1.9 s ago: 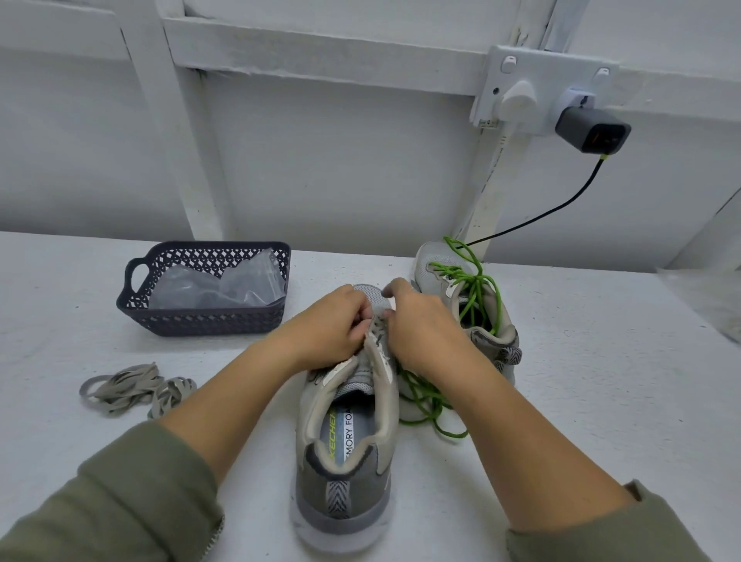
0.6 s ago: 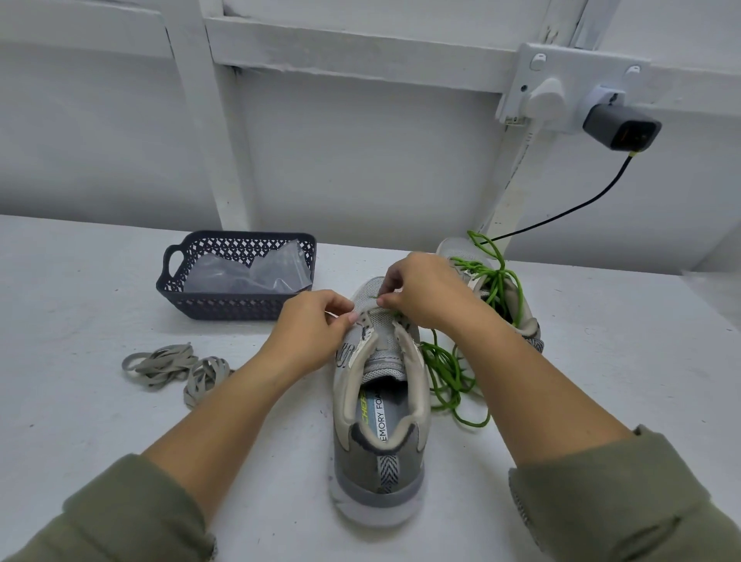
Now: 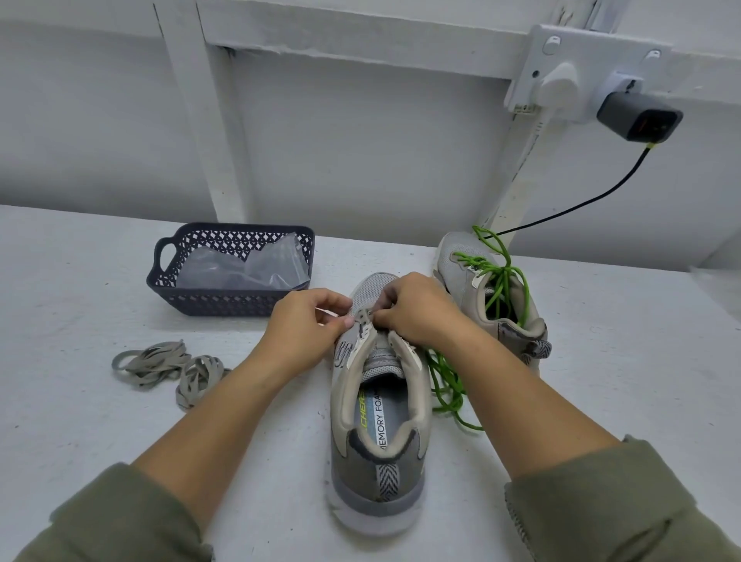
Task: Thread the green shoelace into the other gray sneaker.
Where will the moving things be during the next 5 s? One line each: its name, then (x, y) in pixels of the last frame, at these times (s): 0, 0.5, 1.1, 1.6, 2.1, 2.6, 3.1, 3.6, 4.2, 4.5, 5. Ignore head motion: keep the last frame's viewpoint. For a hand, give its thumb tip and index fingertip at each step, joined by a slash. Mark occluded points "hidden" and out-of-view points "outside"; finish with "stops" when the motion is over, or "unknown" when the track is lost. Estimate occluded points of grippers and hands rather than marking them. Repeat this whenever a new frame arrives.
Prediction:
green shoelace: (446, 386) (444, 396) (450, 384) (446, 389) (441, 381) (440, 364) (443, 366) (434, 350) (434, 357) stops
left hand: (352, 320)/(353, 306) (350, 312)/(356, 308) (342, 291)/(345, 296) (304, 232)/(317, 237) (352, 246)/(358, 258) (368, 315)/(367, 297) (355, 219)/(360, 221) (368, 295)/(368, 296) (316, 269)/(290, 240) (353, 312)/(357, 302) (344, 311)/(349, 300)
right hand: (374, 316)/(375, 319) (362, 310)/(369, 308) (381, 317)/(417, 337) (377, 329)/(418, 346) (350, 300)/(347, 300) (365, 236)/(364, 239) (360, 301)/(359, 302) (383, 250)/(382, 259) (404, 302)/(387, 293) (401, 311)/(398, 300) (401, 315)/(403, 313)

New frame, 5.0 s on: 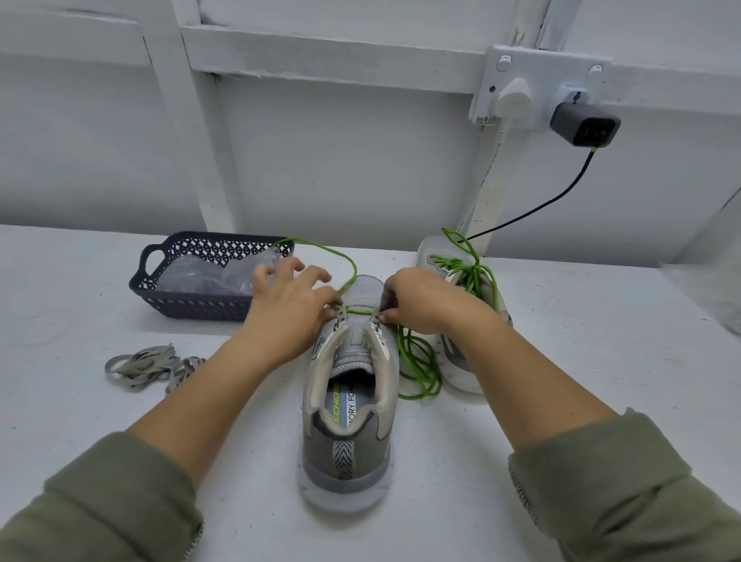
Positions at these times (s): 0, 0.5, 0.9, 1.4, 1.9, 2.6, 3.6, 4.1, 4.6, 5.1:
green shoelace: (412, 352) (404, 339) (401, 341) (408, 344) (411, 339) (377, 314) (379, 292) (371, 299) (363, 301) (366, 303)
left hand: (325, 313)/(331, 302) (312, 285)/(308, 272) (333, 301)/(338, 293) (321, 307)/(335, 302) (376, 299)/(382, 292) (316, 225)/(326, 230) (311, 290)/(316, 282) (357, 277)/(350, 285) (354, 256)/(354, 260) (348, 301)/(357, 243)
right hand: (378, 314)/(381, 312) (430, 291)/(401, 292) (430, 328)/(415, 325) (440, 337)/(435, 327) (402, 275)/(400, 276) (440, 277)/(425, 248) (485, 216)/(483, 240) (411, 259)/(414, 276) (392, 257)/(371, 269) (383, 280)/(363, 287)

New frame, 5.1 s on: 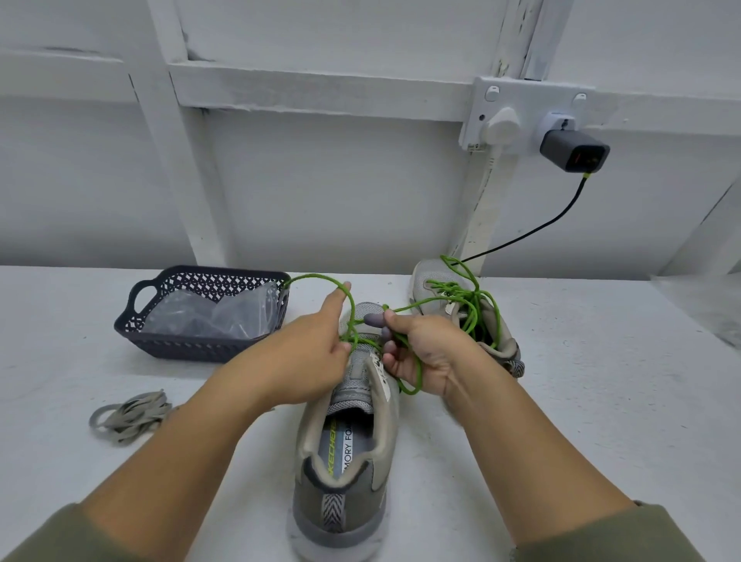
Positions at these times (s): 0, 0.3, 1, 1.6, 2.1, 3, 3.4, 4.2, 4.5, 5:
green shoelace: (368, 336) (383, 332) (355, 352) (361, 355) (361, 344) (356, 333) (355, 344) (360, 340) (360, 286) (372, 291)
left hand: (349, 336)/(356, 275) (360, 342)/(399, 320) (309, 273)/(333, 305) (367, 274)/(383, 284) (350, 245)/(363, 256) (332, 218)/(345, 246) (376, 273)/(374, 289) (387, 282)/(385, 310) (351, 231)/(356, 246) (360, 247)/(373, 272)
right hand: (383, 311)/(364, 319) (378, 314)/(358, 330) (364, 278)/(356, 295) (361, 301)/(357, 332) (360, 311)/(355, 347) (359, 306)/(360, 339) (362, 297)/(362, 334) (372, 294)/(372, 330) (359, 316)/(362, 353) (357, 308)/(343, 332)

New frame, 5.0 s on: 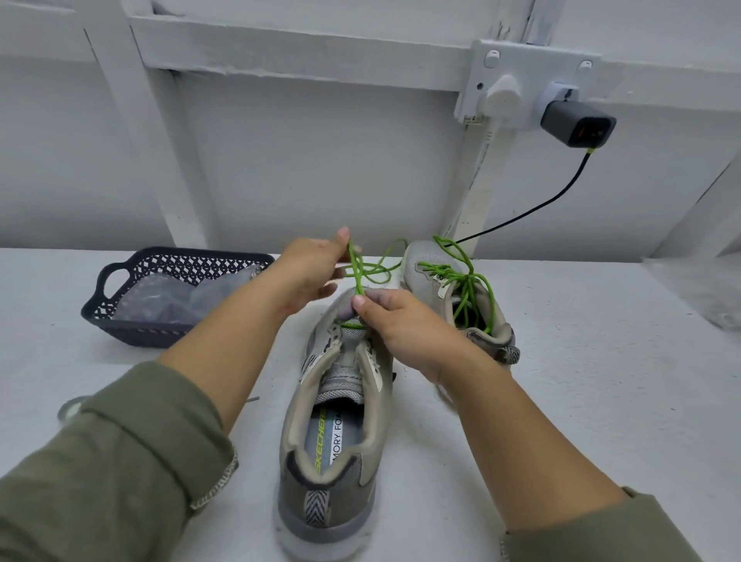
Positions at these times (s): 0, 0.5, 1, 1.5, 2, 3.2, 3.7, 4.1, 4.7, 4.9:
green shoelace: (361, 275) (334, 279) (349, 288) (377, 316) (366, 328) (374, 338) (387, 354) (376, 337) (377, 338) (380, 354)
left hand: (348, 227)/(362, 254) (317, 301)/(328, 310) (305, 268)/(296, 300) (365, 265)/(381, 280) (329, 269)/(356, 292) (337, 237)/(361, 253) (373, 287)/(374, 331) (219, 330)/(242, 290) (331, 312)/(297, 316) (333, 333)/(313, 362)
right hand: (345, 292)/(330, 319) (369, 269)/(344, 280) (370, 249)/(356, 275) (391, 288)/(379, 305) (368, 258)/(369, 277) (372, 326)/(377, 357) (367, 253)/(348, 277) (377, 265)/(366, 280) (371, 300)/(367, 302) (358, 321)/(355, 327)

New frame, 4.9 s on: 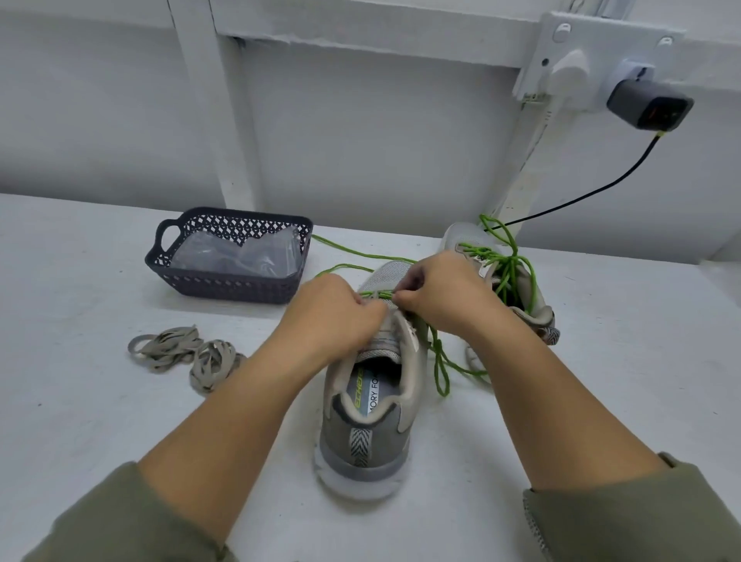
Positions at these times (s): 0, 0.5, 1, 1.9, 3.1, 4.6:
green shoelace: (417, 324) (369, 293) (353, 290) (356, 295) (358, 292) (388, 295)
left hand: (375, 299)/(354, 324) (346, 307)/(371, 318) (313, 286)/(318, 285) (292, 320)/(269, 309) (332, 309)/(331, 315) (351, 246)/(335, 219)
right hand: (398, 291)/(395, 297) (382, 301)/(378, 305) (377, 299)/(385, 282) (378, 301)/(387, 291) (377, 302)/(387, 292) (433, 267)/(420, 272)

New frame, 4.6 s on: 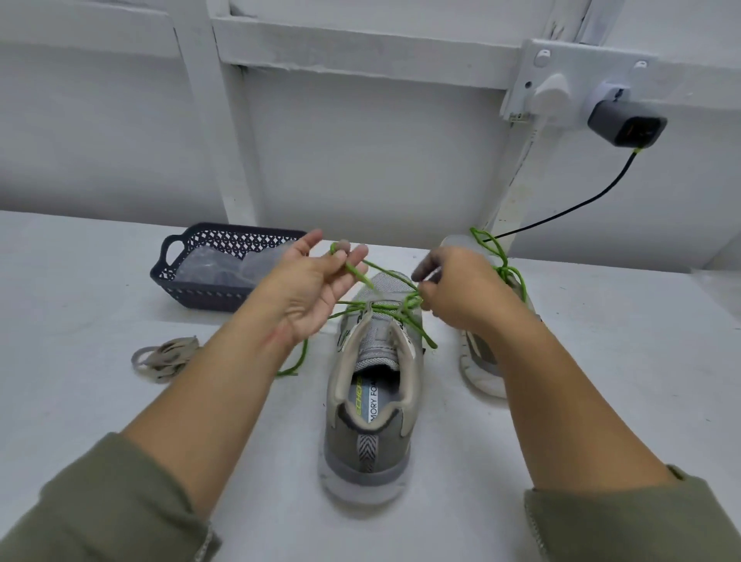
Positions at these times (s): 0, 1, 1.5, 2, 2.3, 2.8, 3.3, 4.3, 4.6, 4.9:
green shoelace: (382, 305) (354, 301) (362, 287) (371, 287) (373, 289) (370, 300) (366, 301) (380, 295) (387, 292) (359, 308)
left hand: (346, 258)/(331, 234) (313, 255)/(323, 261) (334, 214)/(343, 214) (348, 282)/(338, 273) (342, 300)/(338, 312) (334, 303)/(332, 313) (331, 312)/(328, 321) (377, 244)/(376, 283) (369, 226)/(384, 232) (287, 228)/(276, 222)
right hand: (426, 278)/(413, 283) (412, 295)/(430, 311) (422, 298)/(418, 301) (415, 267)/(402, 264) (424, 291)/(406, 287) (417, 303)/(406, 303) (415, 296)/(413, 300) (419, 277)/(413, 281) (425, 315)/(436, 333) (438, 317)/(428, 311)

